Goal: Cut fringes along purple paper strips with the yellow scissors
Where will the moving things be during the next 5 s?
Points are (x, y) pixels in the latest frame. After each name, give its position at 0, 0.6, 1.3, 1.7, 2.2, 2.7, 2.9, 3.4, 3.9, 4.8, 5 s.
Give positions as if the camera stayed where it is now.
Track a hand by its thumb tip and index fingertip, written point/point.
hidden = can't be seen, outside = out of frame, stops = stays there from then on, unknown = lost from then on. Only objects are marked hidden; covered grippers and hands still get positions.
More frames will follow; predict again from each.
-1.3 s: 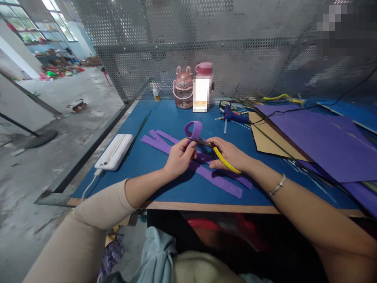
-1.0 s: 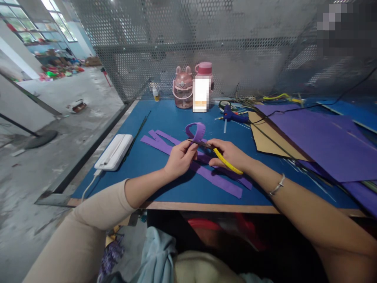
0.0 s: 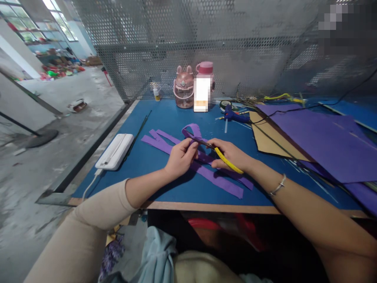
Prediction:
left hand: (197, 143)/(195, 154) (197, 142)/(200, 147) (197, 143)/(197, 152) stops
right hand: (209, 167)/(204, 148) (206, 162)/(206, 146) (207, 159)/(206, 147) (207, 166)/(206, 144) (207, 160)/(206, 148) (208, 166)/(206, 146) (210, 167)/(206, 148) (209, 158)/(211, 147) (214, 170)/(207, 150) stops

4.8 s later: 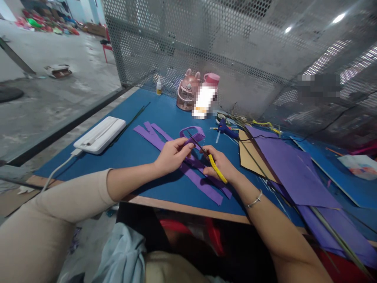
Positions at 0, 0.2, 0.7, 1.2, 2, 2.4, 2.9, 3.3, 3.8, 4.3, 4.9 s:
right hand: (202, 173)/(200, 153) (201, 175)/(199, 151) (203, 172)/(199, 157) (205, 175)/(198, 153) (201, 165)/(201, 158) (207, 175)/(199, 155) (204, 170)/(200, 159) (200, 165)/(201, 157) (206, 174)/(198, 157) (199, 165)/(201, 157) (204, 172)/(199, 159)

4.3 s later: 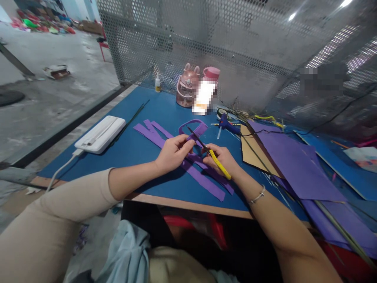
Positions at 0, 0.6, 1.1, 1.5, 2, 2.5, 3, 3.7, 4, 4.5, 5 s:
yellow and red handled scissors: (210, 152) (211, 154) (210, 151) (210, 154) (209, 151) (210, 154) (210, 151) (209, 153) (217, 150) (229, 136) (233, 147)
fringed purple paper strip: (197, 132) (199, 132) (199, 131) (199, 131) (198, 130) (199, 131) (197, 128) (195, 129) (190, 127) (191, 140) (192, 154)
left hand: (194, 140)/(191, 150) (195, 142)/(193, 152) (193, 141)/(191, 149) (194, 141)/(194, 149) (193, 139)/(191, 148) (195, 141)/(192, 151) (192, 139)/(191, 142) (192, 138)/(191, 143) (187, 135)/(186, 140) (203, 176)/(201, 177) (191, 161)/(192, 157)
right hand: (200, 162)/(202, 154) (205, 168)/(200, 156) (200, 162)/(202, 153) (205, 169)/(200, 153) (200, 163)/(200, 153) (203, 167)/(198, 154) (199, 159)/(202, 151) (201, 166)/(201, 154) (210, 160)/(210, 149) (225, 141)/(230, 133) (227, 148)/(235, 138)

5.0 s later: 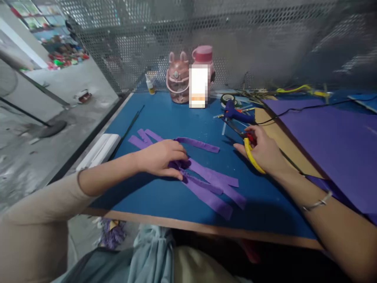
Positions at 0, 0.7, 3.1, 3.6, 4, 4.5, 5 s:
yellow and red handled scissors: (247, 140) (236, 156) (242, 163) stops
fringed purple paper strip: (181, 167) (155, 182) (167, 162) (182, 161) (183, 160) (183, 164) (178, 197)
pink bunny-eared water bottle: (178, 79) (178, 79) (178, 79) (171, 78) (162, 76) (145, 73) (187, 146)
left hand: (185, 173)/(187, 166) (158, 184)/(158, 181) (172, 116)/(166, 106) unknown
right hand: (233, 146)/(243, 131) (245, 155)/(243, 156) (205, 149)/(188, 138) (183, 172)/(177, 157) (187, 156)/(191, 152) (196, 151)/(198, 151) (185, 164)/(194, 125)

